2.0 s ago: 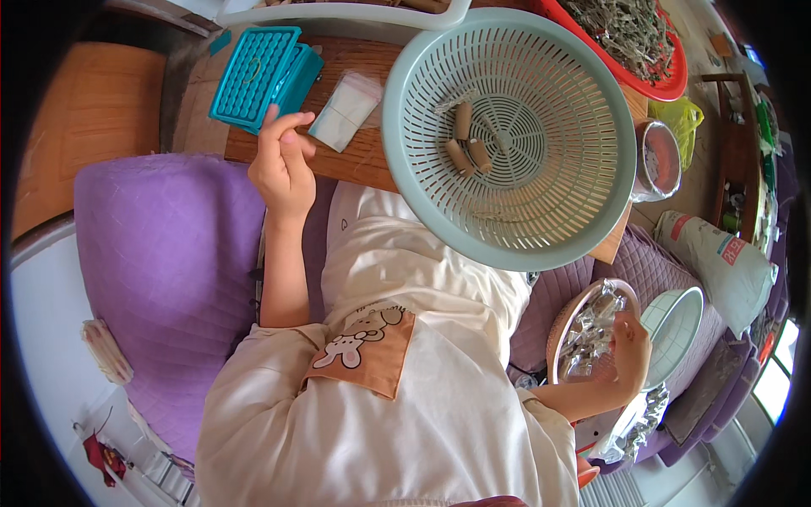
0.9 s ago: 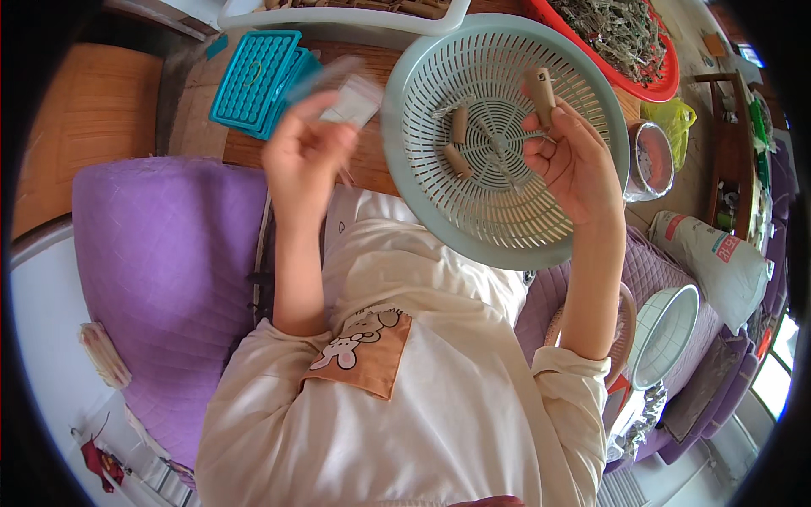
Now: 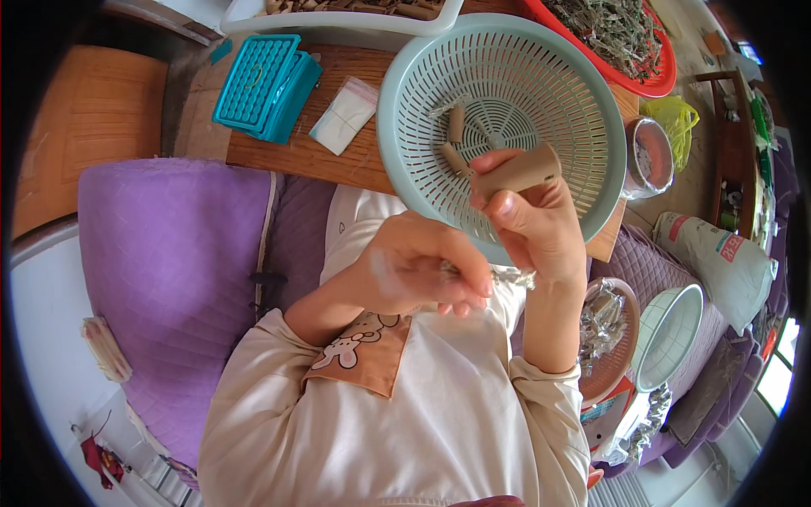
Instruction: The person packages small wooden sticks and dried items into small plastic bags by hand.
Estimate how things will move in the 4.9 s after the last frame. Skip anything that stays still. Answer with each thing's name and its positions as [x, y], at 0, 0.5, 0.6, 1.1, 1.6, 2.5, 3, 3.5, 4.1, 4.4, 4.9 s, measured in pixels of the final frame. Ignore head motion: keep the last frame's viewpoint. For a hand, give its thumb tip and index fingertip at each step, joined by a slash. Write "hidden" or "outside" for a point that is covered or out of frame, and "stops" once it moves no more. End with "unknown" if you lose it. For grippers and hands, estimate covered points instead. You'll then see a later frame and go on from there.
short brown tube stick: [517, 174] [508, 184] [508, 186] [463, 203] [447, 210] [531, 184] [506, 153] [499, 172] [474, 191] [445, 208] [483, 192]
small clear plastic bag: [412, 276] [425, 258] [426, 256] [421, 220] [426, 210] [441, 140] [458, 175] [466, 182] [464, 193] [450, 193] [488, 173]
thin clear-wrapped dried item: [492, 274] [495, 263] [498, 271] [468, 253] [455, 239] [478, 204] [493, 181] [487, 199] [492, 193] [494, 190] [498, 185]
left hand: [466, 285]/[476, 280] [437, 261]/[449, 265] [450, 269]/[459, 272] [434, 247]/[441, 246] [426, 225]/[426, 230] [428, 171]/[436, 154] [448, 203]/[450, 162] [443, 217]/[453, 168] [469, 218]/[466, 174] [462, 192]/[463, 160] [494, 183]/[483, 130]
right hand: [497, 206]/[486, 163] [478, 221]/[477, 181] [480, 214]/[474, 173] [462, 231]/[456, 172] [467, 208]/[444, 179] [534, 205]/[555, 170] [528, 168]/[536, 143] [521, 172]/[518, 149] [494, 193]/[491, 167] [464, 213]/[470, 179] [507, 173]/[487, 149]

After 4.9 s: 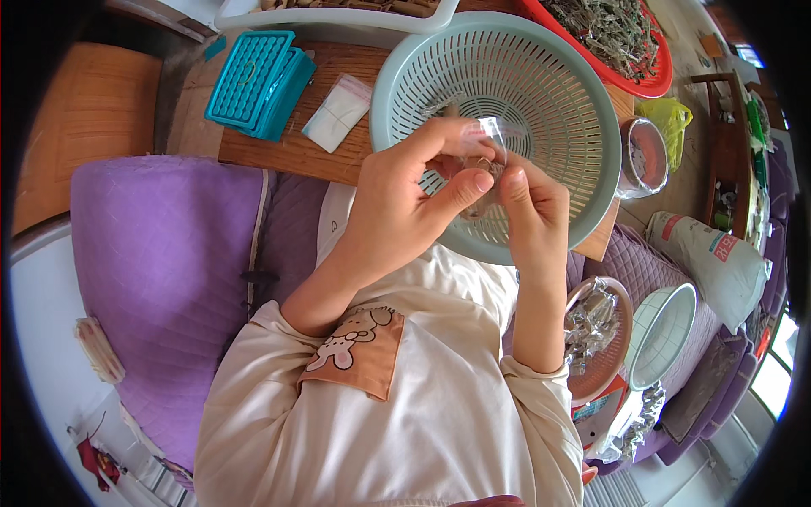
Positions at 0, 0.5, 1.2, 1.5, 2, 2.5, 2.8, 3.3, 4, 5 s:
short brown tube stick: [476, 190] [476, 209] [480, 214] [465, 218] [477, 209] [498, 214] [532, 243] hidden hidden hidden
short brown tube stick: [444, 154] [444, 154] [444, 154] [444, 154] [444, 154] [444, 154] [444, 154] [444, 154] [445, 159] [520, 225]
small clear plastic bag: [482, 171] [476, 200] [481, 203] [467, 212] [482, 204] [504, 212] [535, 241] hidden hidden hidden
thin clear-wrapped dried item: [492, 184] [494, 199] [496, 219] [496, 217] [496, 214] [518, 217] [548, 241] hidden hidden hidden
thin clear-wrapped dried item: [442, 104] [442, 104] [442, 104] [442, 104] [442, 104] [442, 104] [442, 104] [442, 104] [442, 104] [476, 131]
left hand: [488, 181]/[477, 128] [471, 152]/[488, 138] [371, 90]/[376, 72] [450, 162]/[470, 145] [361, 73]/[366, 66] [490, 175]/[471, 173] [492, 199]/[491, 198] [125, 9]/[132, 22] outside [443, 124]/[442, 121]
right hand: [501, 172]/[480, 147] [500, 171]/[493, 146] [498, 194]/[480, 179] [480, 189]/[474, 154] [506, 181]/[494, 164] [536, 185]/[521, 166] [571, 207]/[566, 210] [631, 292]/[633, 289] [440, 177]/[454, 166] [499, 249]/[501, 215]

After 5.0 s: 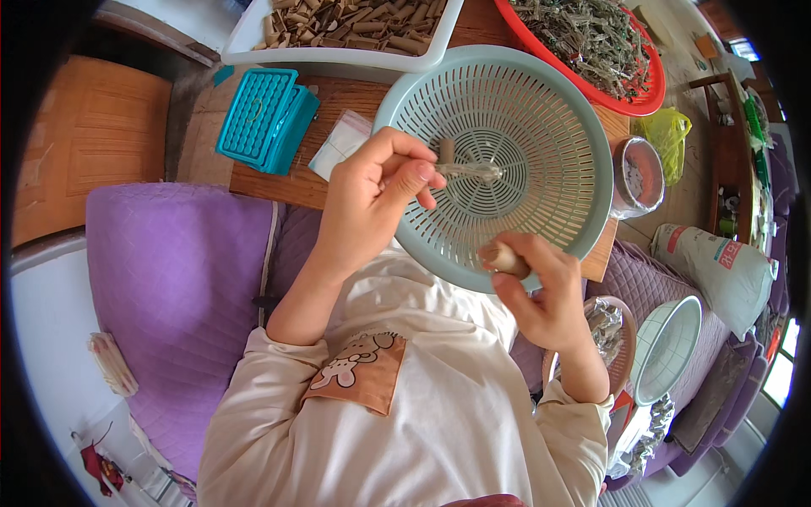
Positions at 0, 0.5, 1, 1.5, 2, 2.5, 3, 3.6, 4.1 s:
short brown tube stick: [504, 260] [531, 201] [510, 268] [497, 248] [542, 213] [495, 227] [472, 187] [446, 214] [440, 232]
small clear plastic bag: hidden hidden hidden [342, 152] [346, 142] [334, 111] [395, 184] [436, 232] [450, 250]
thin clear-wrapped dried item: [466, 170] [500, 267] [464, 251] [488, 258] [529, 195] [482, 218] [474, 187] [471, 222] [465, 236]
banded stack of small plastic bags: [340, 144] [340, 144] [340, 144] [340, 144] [345, 146] [356, 153] stops
left hand: [434, 166]/[434, 162] [480, 251]/[475, 255] [464, 233]/[458, 233] [477, 259]/[462, 245] [338, 136]/[326, 123] [335, 126]/[330, 127] [373, 194]/[368, 166] [437, 248]/[434, 212] [454, 248]/[463, 224]
right hand: [491, 279]/[492, 248] [528, 215]/[516, 196] [516, 263]/[504, 243] [507, 242]/[494, 231] [543, 221]/[550, 189] [502, 230]/[506, 201] [505, 196]/[526, 149] [467, 219]/[483, 189] [467, 238]/[456, 209]

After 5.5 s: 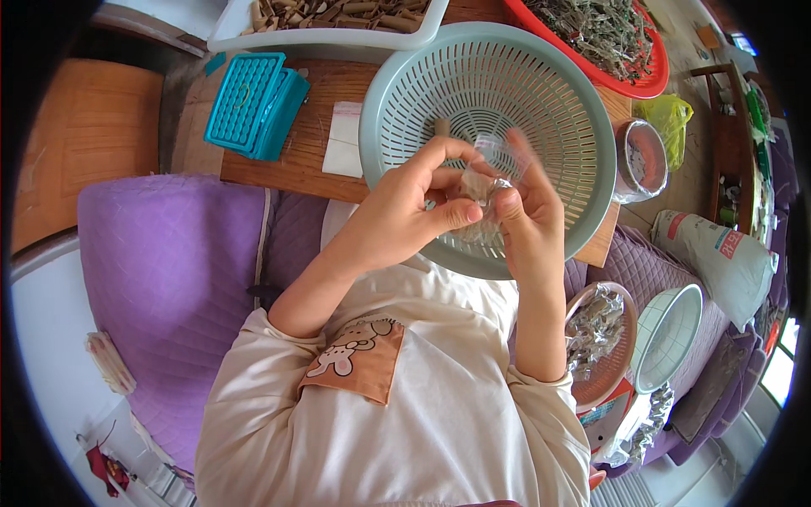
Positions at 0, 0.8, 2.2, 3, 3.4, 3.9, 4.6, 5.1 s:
short brown tube stick: [476, 190] hidden hidden hidden hidden [491, 206] [485, 227] [527, 234]
small clear plastic bag: [484, 193] [482, 166] [470, 228] hidden hidden [501, 213] [502, 220] [546, 228]
thin clear-wrapped dried item: [494, 196] hidden hidden hidden hidden hidden [506, 222] [545, 233]
left hand: [482, 210]/[481, 167] [467, 204]/[492, 173] [462, 227]/[463, 202] [435, 194]/[450, 179] [428, 207]/[440, 199] [365, 148]/[369, 147] [468, 176]/[475, 178] [505, 202]/[498, 164]
right hand: [501, 187]/[511, 138] [473, 184]/[464, 158] [471, 196]/[454, 181] [453, 222]/[455, 206] [450, 251]/[449, 238] [516, 207]/[499, 188] [544, 191]/[519, 175] [572, 202]/[544, 180]

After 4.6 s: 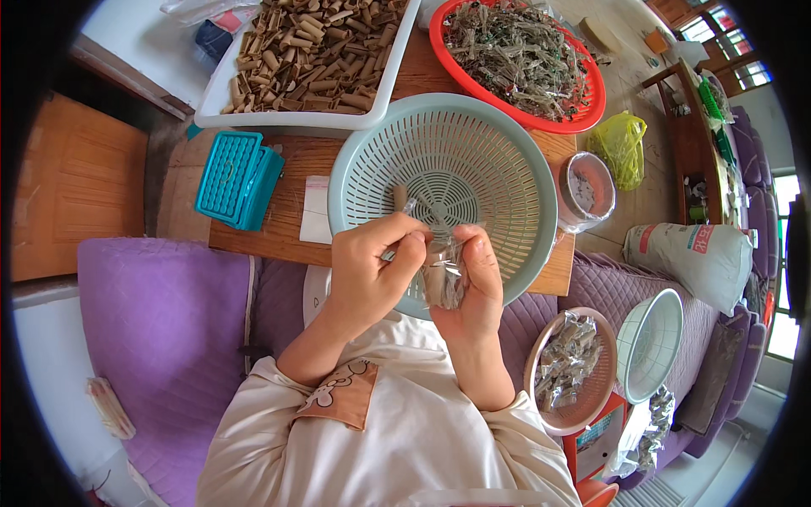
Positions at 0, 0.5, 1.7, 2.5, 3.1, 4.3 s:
short brown tube stick: [435, 279] [467, 280] [452, 299] hidden hidden hidden
short brown tube stick: [399, 200] [399, 200] [399, 200] [399, 200] [399, 198] [412, 215]
small clear plastic bag: [442, 271] [468, 274] [458, 290] hidden hidden hidden
small clear plastic bag: hidden hidden [317, 209] [317, 209] [307, 174] [398, 225]
thin clear-wrapped dried item: [452, 273] [482, 277] [471, 293] hidden hidden hidden
thin clear-wrapped dried item: [432, 208] [432, 208] [432, 208] [432, 208] hidden [412, 238]
left hand: [416, 238]/[423, 239] [442, 257]/[438, 226] [432, 252]/[434, 246] [315, 206]/[303, 203] [308, 188]/[302, 195] [399, 236]/[396, 211]
right hand: [481, 241]/[459, 232] [502, 247]/[477, 233] [499, 239]/[480, 243] [594, 340]/[591, 340] [397, 211]/[435, 196] [430, 217]/[409, 190]

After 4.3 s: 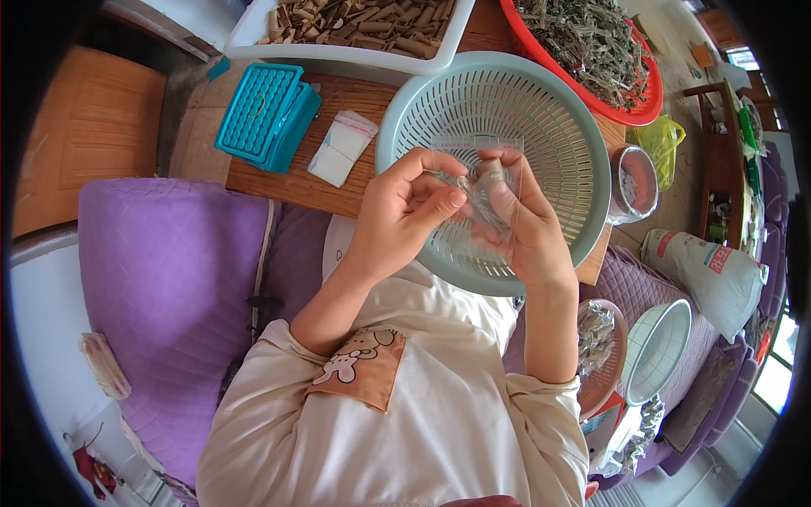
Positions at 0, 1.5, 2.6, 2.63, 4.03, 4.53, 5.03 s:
short brown tube stick: [489, 175] [490, 193] [482, 192] [479, 194] hidden [491, 234] [497, 264]
small clear plastic bag: [479, 184] [475, 204] [479, 236] [479, 240] [480, 246] [499, 237] [507, 263]
thin clear-wrapped dried item: [482, 200] [490, 211] [494, 213] [493, 216] hidden [505, 241] [512, 263]
left hand: [463, 195]/[460, 168] [467, 218]/[455, 181] [484, 219]/[485, 182] [483, 220]/[483, 182] [467, 196]/[485, 187] [452, 185]/[462, 191] [489, 217]/[480, 217]
right hand: [500, 181]/[474, 148] [503, 187]/[506, 181] [495, 198]/[497, 169] [492, 202]/[494, 171] [486, 220]/[486, 199] [522, 226]/[518, 206] [543, 240]/[525, 219]

